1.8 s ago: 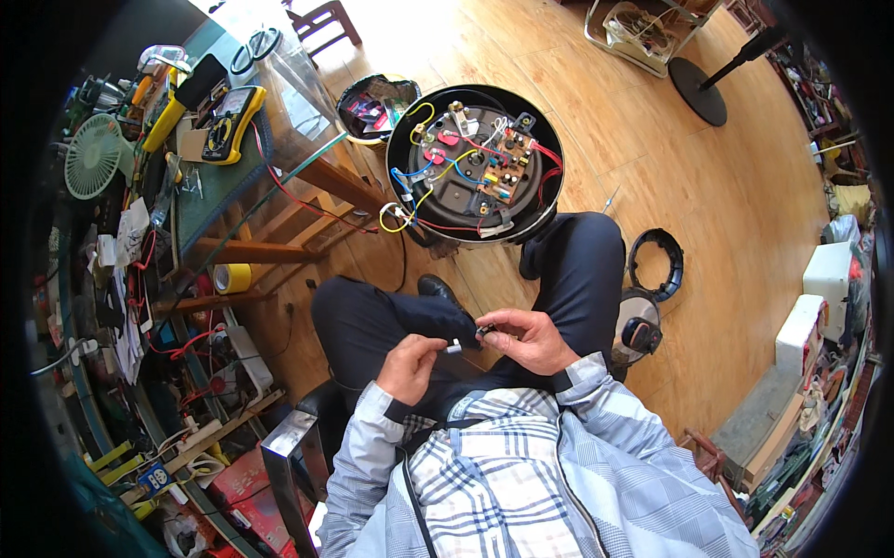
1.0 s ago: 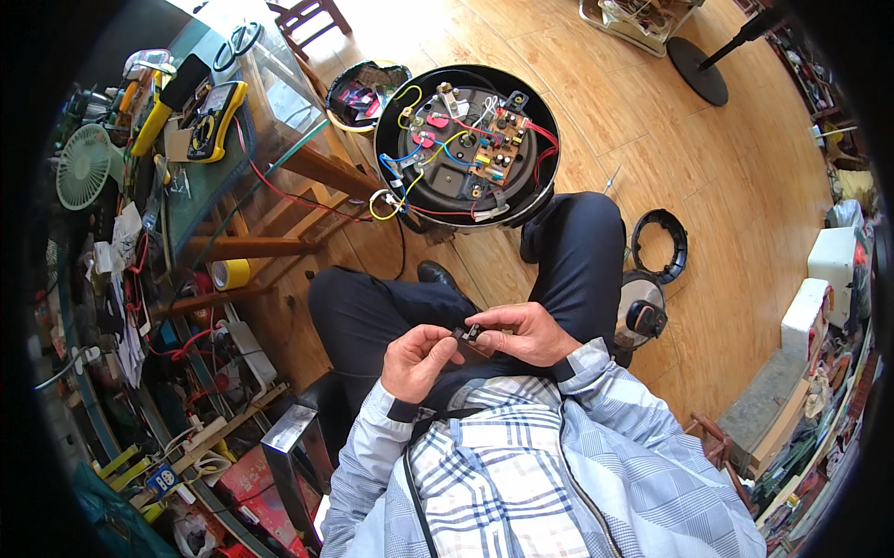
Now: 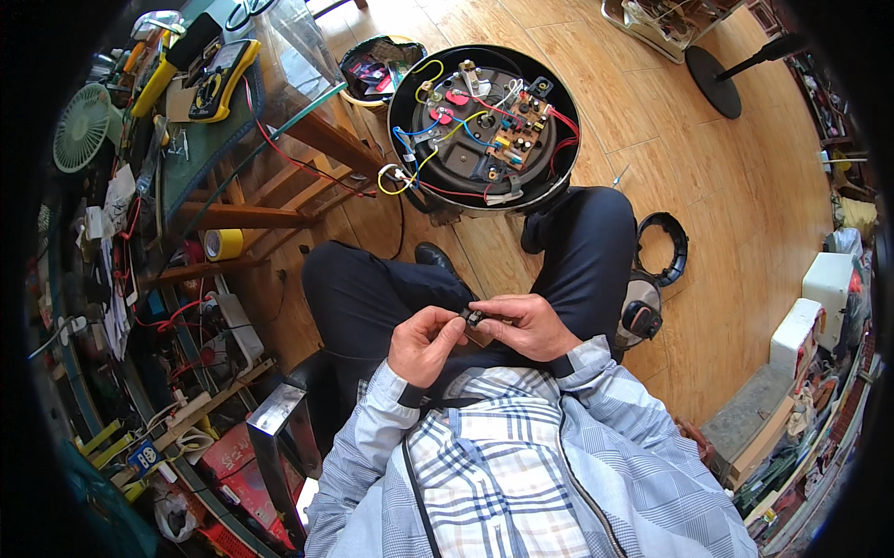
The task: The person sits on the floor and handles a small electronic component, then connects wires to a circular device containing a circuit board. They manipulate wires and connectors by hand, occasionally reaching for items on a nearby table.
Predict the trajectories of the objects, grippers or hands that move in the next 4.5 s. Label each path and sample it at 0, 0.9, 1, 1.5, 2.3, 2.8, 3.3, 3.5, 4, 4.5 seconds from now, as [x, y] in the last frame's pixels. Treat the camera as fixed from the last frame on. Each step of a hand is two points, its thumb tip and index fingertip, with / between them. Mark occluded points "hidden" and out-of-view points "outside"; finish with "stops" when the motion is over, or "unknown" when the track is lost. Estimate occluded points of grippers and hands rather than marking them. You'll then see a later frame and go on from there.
thin black cable with connector: [460, 317] [466, 303] [465, 301] [468, 300] [468, 302] [459, 293] [410, 309] [411, 311] [401, 294] [396, 296]
left hand: [460, 322]/[461, 322] [464, 311]/[464, 310] [462, 309]/[463, 305] [466, 308]/[464, 302] [469, 310]/[466, 297] [455, 308]/[449, 289] [457, 314]/[468, 314] [468, 321]/[477, 319] [476, 322]/[484, 317] [464, 309]/[481, 308]
right hand: [482, 327]/[471, 306] [489, 307]/[475, 313] [489, 306]/[477, 315] [489, 310]/[482, 314] [488, 307]/[483, 311] [486, 303]/[479, 305] [476, 307]/[469, 307] [474, 304]/[467, 305] [478, 295]/[470, 295] [481, 294]/[473, 291]

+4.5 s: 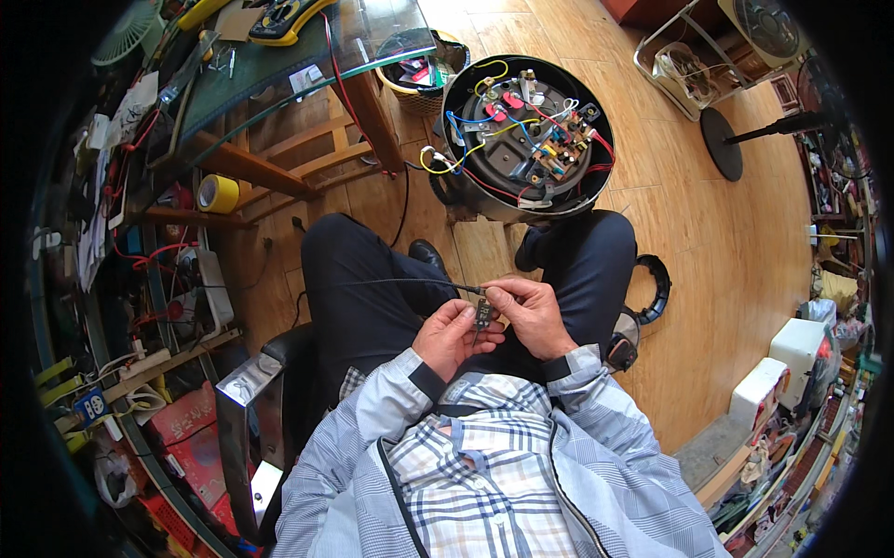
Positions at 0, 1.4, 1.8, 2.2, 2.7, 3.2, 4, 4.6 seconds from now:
small black circuit module: [483, 314] [482, 324] [480, 319] [481, 318] [519, 290] [547, 269] [576, 316] [548, 322]
thin black cable with connector: [402, 280] [399, 287] [397, 282] [400, 274] [438, 256] [462, 311] [569, 224] [569, 242]
left hand: [467, 307]/[484, 309] [471, 311]/[490, 315] [469, 304]/[489, 309] [471, 300]/[486, 304] [371, 290]/[351, 258] [413, 326]/[413, 312] [511, 302]/[517, 301] [535, 334]/[538, 312]
right hand: [491, 293]/[481, 290] [494, 301]/[478, 299] [491, 300]/[478, 295] [491, 310]/[484, 296] [524, 282]/[519, 271] [565, 263]/[559, 251] [595, 319]/[587, 305] [580, 327]/[563, 319]

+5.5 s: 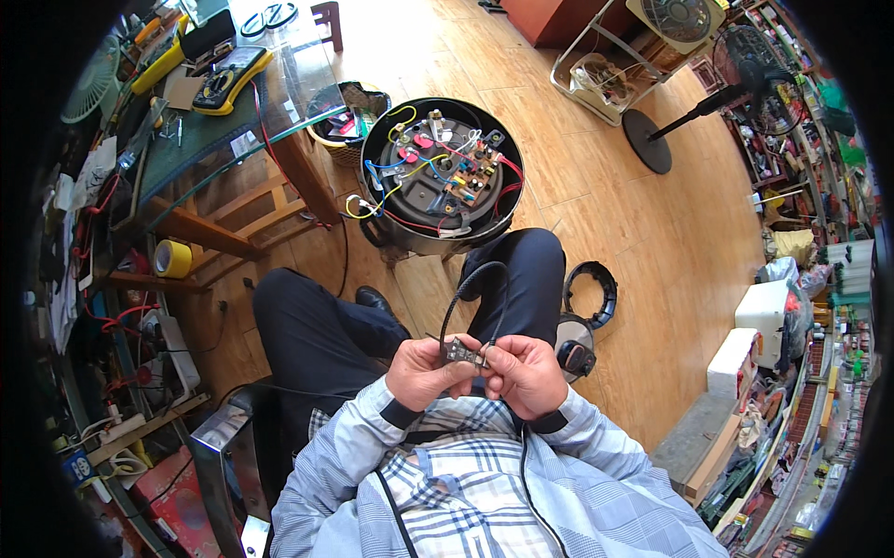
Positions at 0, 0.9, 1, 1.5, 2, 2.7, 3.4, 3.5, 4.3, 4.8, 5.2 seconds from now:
small black circuit module: [462, 354] [495, 321] [511, 306] [522, 316] [532, 324] [511, 326] [508, 344] [509, 347] [509, 366] [505, 363] [496, 357]
thin black cable with connector: [475, 271] [291, 383] [291, 381] [442, 327] [467, 321] [429, 297] [435, 317] [436, 320] [444, 341] [444, 334] [428, 310]
black power cord with plug: [345, 272] [345, 272] [345, 272] [345, 272] [345, 272] [345, 272] [372, 266] [376, 271] [385, 286] [368, 283] [261, 338]
left hand: [471, 364]/[479, 346] [481, 346]/[479, 313] [462, 357]/[458, 324] [368, 335]/[383, 331] [363, 326]/[377, 327] [226, 359]/[230, 343] [280, 316]/[281, 315] [288, 315]/[288, 315] [313, 335]/[304, 338] [279, 330]/[278, 331] [242, 310]/[241, 310]
right hand: [492, 350]/[485, 357] [513, 321]/[508, 316] [520, 312]/[523, 306] [525, 322]/[529, 316] [540, 325]/[538, 322] [523, 321]/[517, 321] [519, 337]/[516, 340] [521, 338]/[517, 343] [523, 356]/[518, 360] [519, 355]/[513, 358] [507, 351]/[501, 354]

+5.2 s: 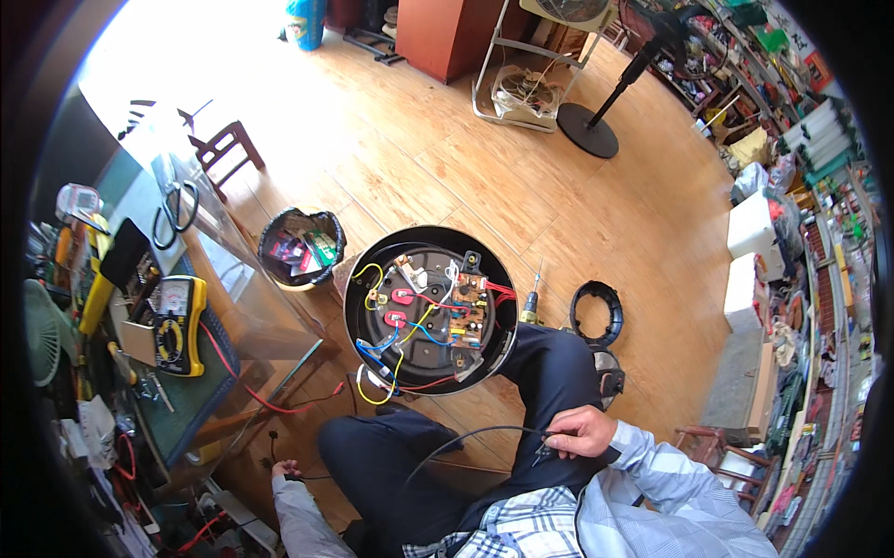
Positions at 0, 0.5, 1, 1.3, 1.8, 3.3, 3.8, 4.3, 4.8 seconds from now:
small black circuit module: [543, 449] [541, 446] [542, 446] [544, 448] [555, 433] hidden hidden hidden [522, 492]
thin black cable with connector: [468, 434] [468, 432] [471, 436] [469, 439] [448, 438] [379, 489] [371, 499] [374, 500] [433, 486]
black power cord with plug: [313, 477] [299, 501] [316, 540] [338, 504] outside outside [282, 555] [283, 553] [290, 489]
left hand: [284, 460]/[283, 461] [245, 466]/[247, 471] [217, 503]/[227, 503] [207, 532]/[212, 524] outside/[213, 555] outside outside outside outside
right hand: [551, 442]/[546, 443] [547, 438]/[544, 440] [548, 439]/[544, 441] [549, 439]/[545, 440] [556, 425]/[560, 430] [534, 422]/[529, 421] [528, 447]/[526, 446] [513, 449]/[509, 449] [527, 485]/[522, 486]

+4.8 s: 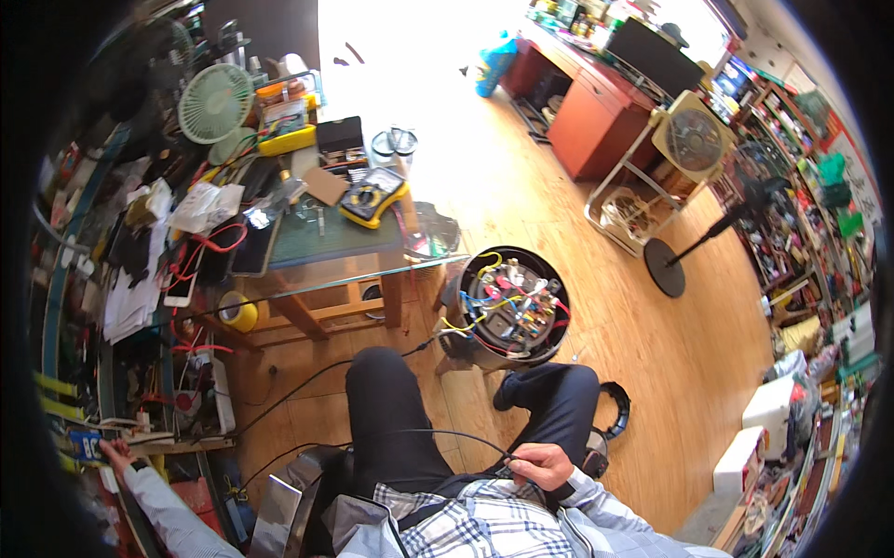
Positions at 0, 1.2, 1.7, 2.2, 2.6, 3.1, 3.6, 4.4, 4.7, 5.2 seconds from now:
small black circuit module: [506, 472] [505, 470] [548, 397] [569, 336] [570, 341] [571, 336] [574, 338] [567, 325] [561, 317] [560, 314]
thin black cable with connector: [440, 431] [450, 434] [497, 378] [515, 297] [511, 297] [510, 285] [509, 287] [505, 273] [501, 266] [498, 266]
black power cord with plug: [300, 386] [314, 383] [339, 388] stops
left hand: [96, 432]/[112, 442] [109, 414]/[119, 419] [207, 420]/[204, 408] [382, 425]/[379, 412] [421, 362]/[415, 343] [434, 341]/[434, 333] [435, 340]/[434, 333] [440, 339]/[438, 330] stops
right hand: [514, 465]/[508, 467] [514, 464]/[508, 466] [559, 394]/[555, 392] [582, 329]/[575, 325] [583, 335]/[575, 329] [584, 332]/[577, 323] [586, 332]/[582, 315] [572, 326]/[575, 305] [565, 319]/[570, 296] [562, 319]/[568, 297]

